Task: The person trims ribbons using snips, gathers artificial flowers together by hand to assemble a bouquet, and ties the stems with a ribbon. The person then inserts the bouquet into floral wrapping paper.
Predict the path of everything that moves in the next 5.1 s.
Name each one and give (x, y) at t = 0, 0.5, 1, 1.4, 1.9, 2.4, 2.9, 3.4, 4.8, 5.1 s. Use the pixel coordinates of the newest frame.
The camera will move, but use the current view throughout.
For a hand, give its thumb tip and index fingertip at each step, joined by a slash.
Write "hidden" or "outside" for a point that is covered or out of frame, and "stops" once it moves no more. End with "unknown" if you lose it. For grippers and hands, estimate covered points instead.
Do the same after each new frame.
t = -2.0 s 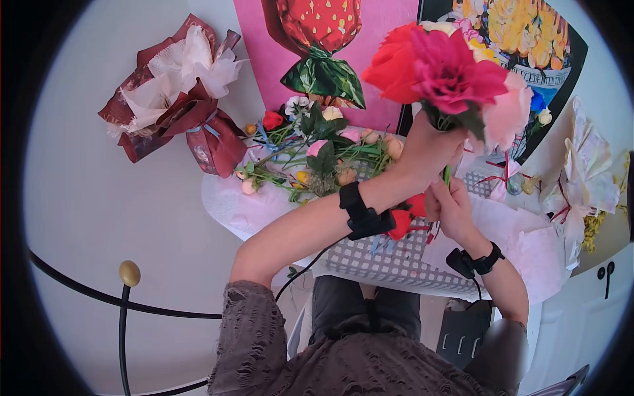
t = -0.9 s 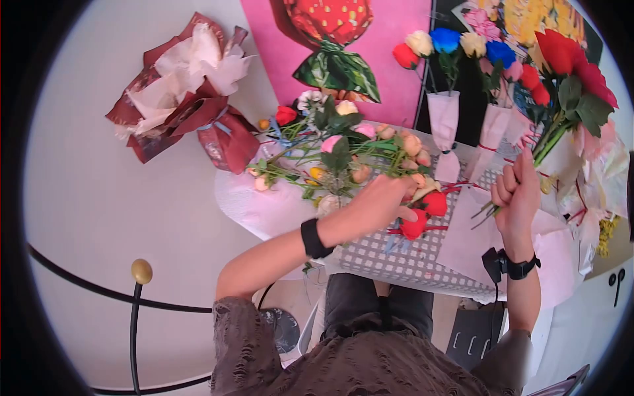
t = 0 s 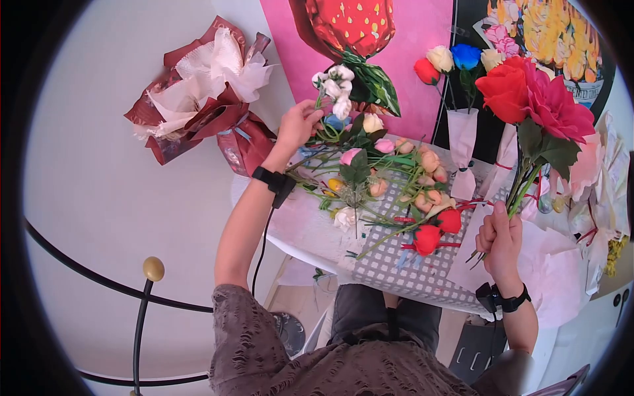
mixed flower bouquet: (537, 129) (534, 135) (526, 141) (519, 144) (509, 144) (510, 141) (504, 170) (491, 187) (452, 194) (453, 242)
white blossom sprig: (335, 87) (421, 160) (424, 152) stops
pink rose: (350, 157) (350, 157) (350, 157) (350, 157) (350, 157) (349, 115) (454, 238) (396, 275) (423, 263) (396, 326)
pink rose: (384, 146) (384, 146) (384, 146) (353, 80) (391, 140) (391, 140) hidden hidden hidden hidden
left hand: (321, 114)/(324, 111) (359, 131)/(363, 128) (334, 138)/(333, 132) (330, 128)/(326, 130) (359, 216)/(344, 223) (365, 217)/(370, 217) (437, 253)/(439, 233) (428, 255)/(428, 243) (444, 266)/(445, 233) (447, 264)/(447, 231)
right hand: (501, 201)/(500, 231) (499, 210)/(497, 239) (490, 218)/(486, 241) (485, 218)/(483, 242) (476, 222)/(476, 246) (471, 218)/(468, 243) (458, 229)/(449, 230) (450, 246)/(448, 232) (435, 257)/(437, 233) (438, 263)/(438, 239)

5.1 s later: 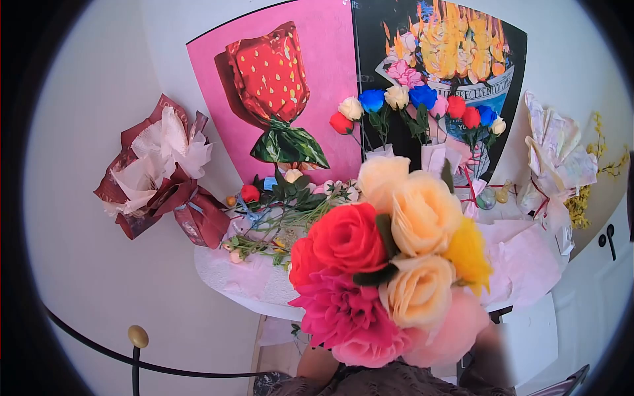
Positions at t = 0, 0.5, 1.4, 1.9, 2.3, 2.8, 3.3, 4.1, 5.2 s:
mixed flower bouquet: (388, 262) (377, 287) (390, 266) (391, 256) (392, 257) (373, 278) (329, 273) (238, 246) (197, 243)
pink rose: (369, 348) (371, 370) (373, 351) (371, 335) (382, 337) (337, 355) hidden hidden hidden
left hand: (388, 282)/(377, 255) (386, 283)/(375, 257) (400, 277)/(392, 254) (398, 276)/(391, 255) (400, 273)/(392, 255) (391, 268)/(384, 252) (373, 267)/(365, 254) (307, 243)/(312, 250) (239, 244)/(251, 266)
right hand: (382, 284)/(377, 264) (390, 293)/(380, 270) (465, 233)/(463, 232) (483, 218)/(470, 186) (480, 257)/(457, 226) (491, 259)/(466, 228) (373, 292)/(372, 288) (357, 293)/(357, 270) (303, 201)/(299, 198)

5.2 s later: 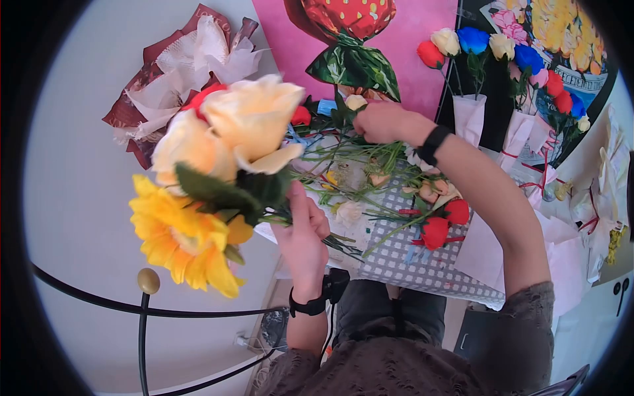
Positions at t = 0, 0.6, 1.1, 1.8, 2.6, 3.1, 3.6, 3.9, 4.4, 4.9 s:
mixed flower bouquet: (228, 178) (234, 182) (247, 160) (380, 169) (435, 187) (445, 210) (485, 230) (476, 250) (486, 257) (540, 171)
pink rose: hidden hidden hidden (303, 152) (372, 152) (376, 187) (426, 229) (404, 268) (415, 278) (501, 134)
pink rose: hidden hidden (340, 57) (497, 138) (520, 235) (515, 251) (543, 270) (533, 305) (539, 312) hidden
left hand: (289, 184)/(302, 215) (291, 189)/(296, 206) (301, 184)/(309, 207) (401, 228)/(396, 227) (428, 248)/(422, 239) (420, 264)/(417, 252) (438, 264)/(439, 249) (426, 270)/(429, 254) (425, 276)/(433, 260) (476, 259)/(479, 232)
right hand: (370, 135)/(364, 130) (367, 102)/(367, 99) (389, 115)/(372, 95) (431, 243)/(435, 205) (453, 251)/(461, 224) (442, 257)/(448, 230) (450, 255)/(465, 229) (458, 246)/(478, 219) (477, 230)/(510, 200) (493, 214)/(534, 182)

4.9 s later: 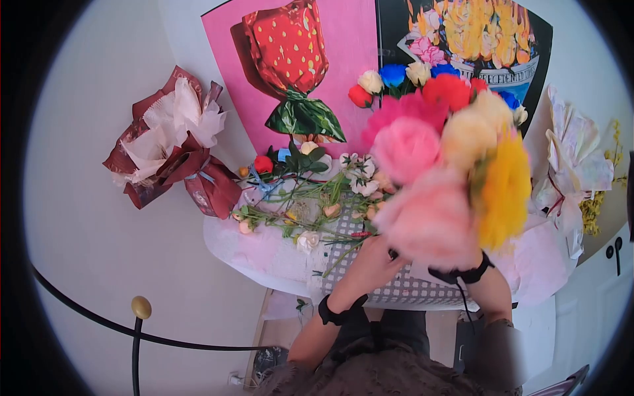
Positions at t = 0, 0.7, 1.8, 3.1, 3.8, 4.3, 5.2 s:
mixed flower bouquet: (451, 168) (466, 157) (505, 160) (445, 177) (449, 178) (445, 179) (469, 232)
pink rose: (406, 148) (437, 116) (487, 131) (414, 155) (417, 155) (415, 155) (435, 181)
cream rose: (309, 148) (309, 148) (309, 148) hidden (283, 161) (280, 114) (308, 343)
white rose: (332, 166) (332, 166) (332, 166) (310, 123) (327, 167) stops
left hand: (411, 256)/(410, 234) (417, 239)/(408, 237) (296, 194)/(287, 193) (303, 192)/(311, 182) (297, 182)/(289, 186) (296, 166)/(297, 167) (371, 267)/(375, 257)
right hand: (413, 215)/(437, 178) (426, 200)/(423, 192) (458, 196)/(460, 206) (406, 236)/(411, 247) (412, 228)/(417, 243) (410, 229)/(415, 243) (456, 261)/(465, 242)

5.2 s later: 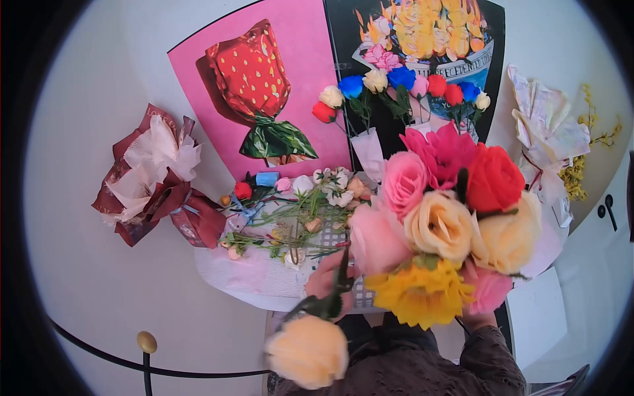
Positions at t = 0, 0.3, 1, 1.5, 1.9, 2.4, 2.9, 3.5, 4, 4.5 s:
mixed flower bouquet: (446, 223) (445, 215) (449, 235) (449, 232) (445, 188) (416, 190) (438, 201) (433, 208) (414, 192) (406, 189)
pink rose: (404, 180) (407, 170) (391, 227) (390, 214) (394, 150) (361, 158) (384, 157) (364, 165) hidden hidden
pink rose: (487, 288) (478, 278) (475, 304) (482, 293) (484, 218) (443, 212) (487, 227) (494, 215) (460, 185) (462, 181)
cream rose: (307, 351) (222, 199) (299, 83) (227, 162) (372, 329) (444, 276) (416, 283) (443, 303) (445, 274) (440, 256)
left hand: (354, 271)/(354, 261) (354, 267)/(350, 264) (390, 211)/(368, 193) (285, 234)/(319, 244) (395, 285)/(402, 277) (411, 272)/(411, 258) (410, 286)/(405, 264) (412, 266)/(405, 243) (398, 245)/(410, 245) (390, 248)/(388, 233)
right hand: (438, 252)/(444, 233) (427, 237)/(432, 217) (436, 251)/(442, 233) (423, 224)/(428, 207) (382, 194)/(388, 178) (402, 226)/(407, 211) (384, 203)/(387, 190) (402, 230)/(401, 215) (399, 247)/(397, 231) (411, 260)/(401, 234)

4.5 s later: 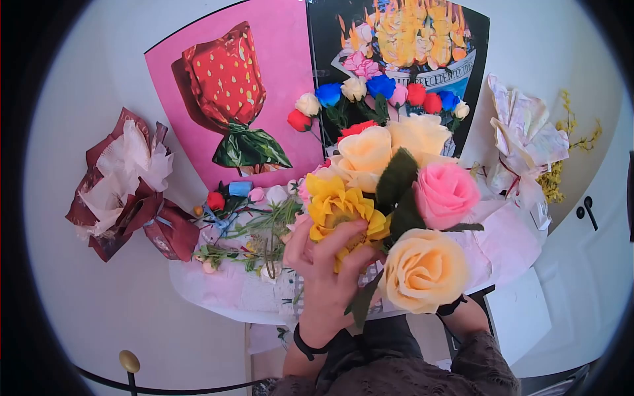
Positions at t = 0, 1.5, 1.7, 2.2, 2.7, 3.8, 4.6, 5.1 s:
mixed flower bouquet: (388, 203) (389, 192) (394, 196) (386, 211) (396, 205) (438, 223) (451, 241) (462, 242)
pink rose: hidden (318, 189) (317, 191) (313, 197) (323, 201) (373, 191) (397, 210) (412, 210)
pink rose: (446, 194) (444, 180) (456, 186) (443, 208) (458, 208) (495, 264) (489, 305) (503, 303)
cream rose: (424, 270) (419, 217) (429, 231) (440, 278) hidden (454, 297) (443, 318) (456, 318)
left hand: (373, 265)/(372, 251) (341, 248)/(348, 237) (345, 256)/(354, 246) (429, 297)/(436, 272) (440, 289)/(443, 243) (336, 245)/(326, 214) (412, 243)/(389, 221) (390, 257)/(394, 229)
right hand: (394, 275)/(383, 248) (384, 262)/(375, 251) (380, 266)/(373, 240) (380, 269)/(352, 276) (392, 263)/(365, 258) (408, 246)/(390, 233) (426, 249)/(409, 240) (442, 248)/(426, 241)

